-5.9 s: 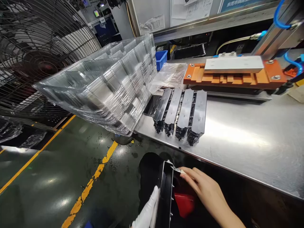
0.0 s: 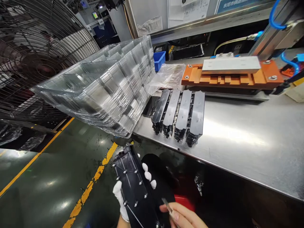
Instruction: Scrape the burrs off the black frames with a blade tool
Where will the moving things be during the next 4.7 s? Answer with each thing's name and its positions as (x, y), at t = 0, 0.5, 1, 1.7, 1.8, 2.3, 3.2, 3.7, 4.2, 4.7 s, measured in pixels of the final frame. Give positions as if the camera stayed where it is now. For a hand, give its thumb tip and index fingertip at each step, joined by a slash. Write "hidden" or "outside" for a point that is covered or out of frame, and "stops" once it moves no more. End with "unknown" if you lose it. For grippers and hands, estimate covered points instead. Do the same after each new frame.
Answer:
black plastic frame: (136, 191) (167, 197) (169, 198) (166, 194) (167, 194) (164, 187) (163, 185) (144, 181) stops
metal blade tool: hidden (187, 182) (188, 181) (181, 188) (180, 184) (184, 183) (186, 202) (181, 206) (175, 210) (185, 186)
left hand: (117, 182)/(139, 164) (156, 203)/(159, 178) (159, 203)/(160, 178) (158, 203)/(157, 175) (160, 207)/(158, 175) (155, 194)/(155, 173) (158, 192)/(154, 170) (140, 183)/(155, 166) (141, 181)/(157, 167) (141, 186)/(157, 169)

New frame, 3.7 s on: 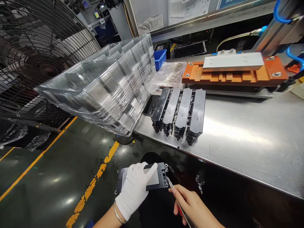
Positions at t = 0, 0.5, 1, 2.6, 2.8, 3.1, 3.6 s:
black plastic frame: (143, 178) (144, 179) (144, 179) (149, 186) (146, 184) (151, 188) (154, 188)
metal blade tool: (180, 203) (174, 207) (185, 184) (180, 208) (178, 201) (176, 190) (178, 201)
left hand: (140, 180)/(155, 164) (141, 178)/(157, 165) (141, 183)/(157, 167) (144, 183)/(143, 166) (132, 187)/(140, 182) (147, 195)/(151, 207) (152, 202)/(168, 203)
right hand: (172, 187)/(168, 194) (167, 184)/(162, 196) (179, 186)/(173, 174) (181, 196)/(175, 199) unknown

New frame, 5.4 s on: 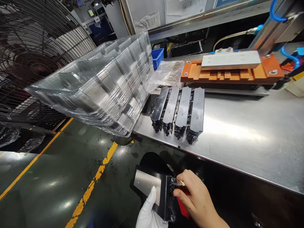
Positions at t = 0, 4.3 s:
metal blade tool: (180, 184) (199, 181)
right hand: (174, 192)/(179, 188) (171, 187)/(176, 182)

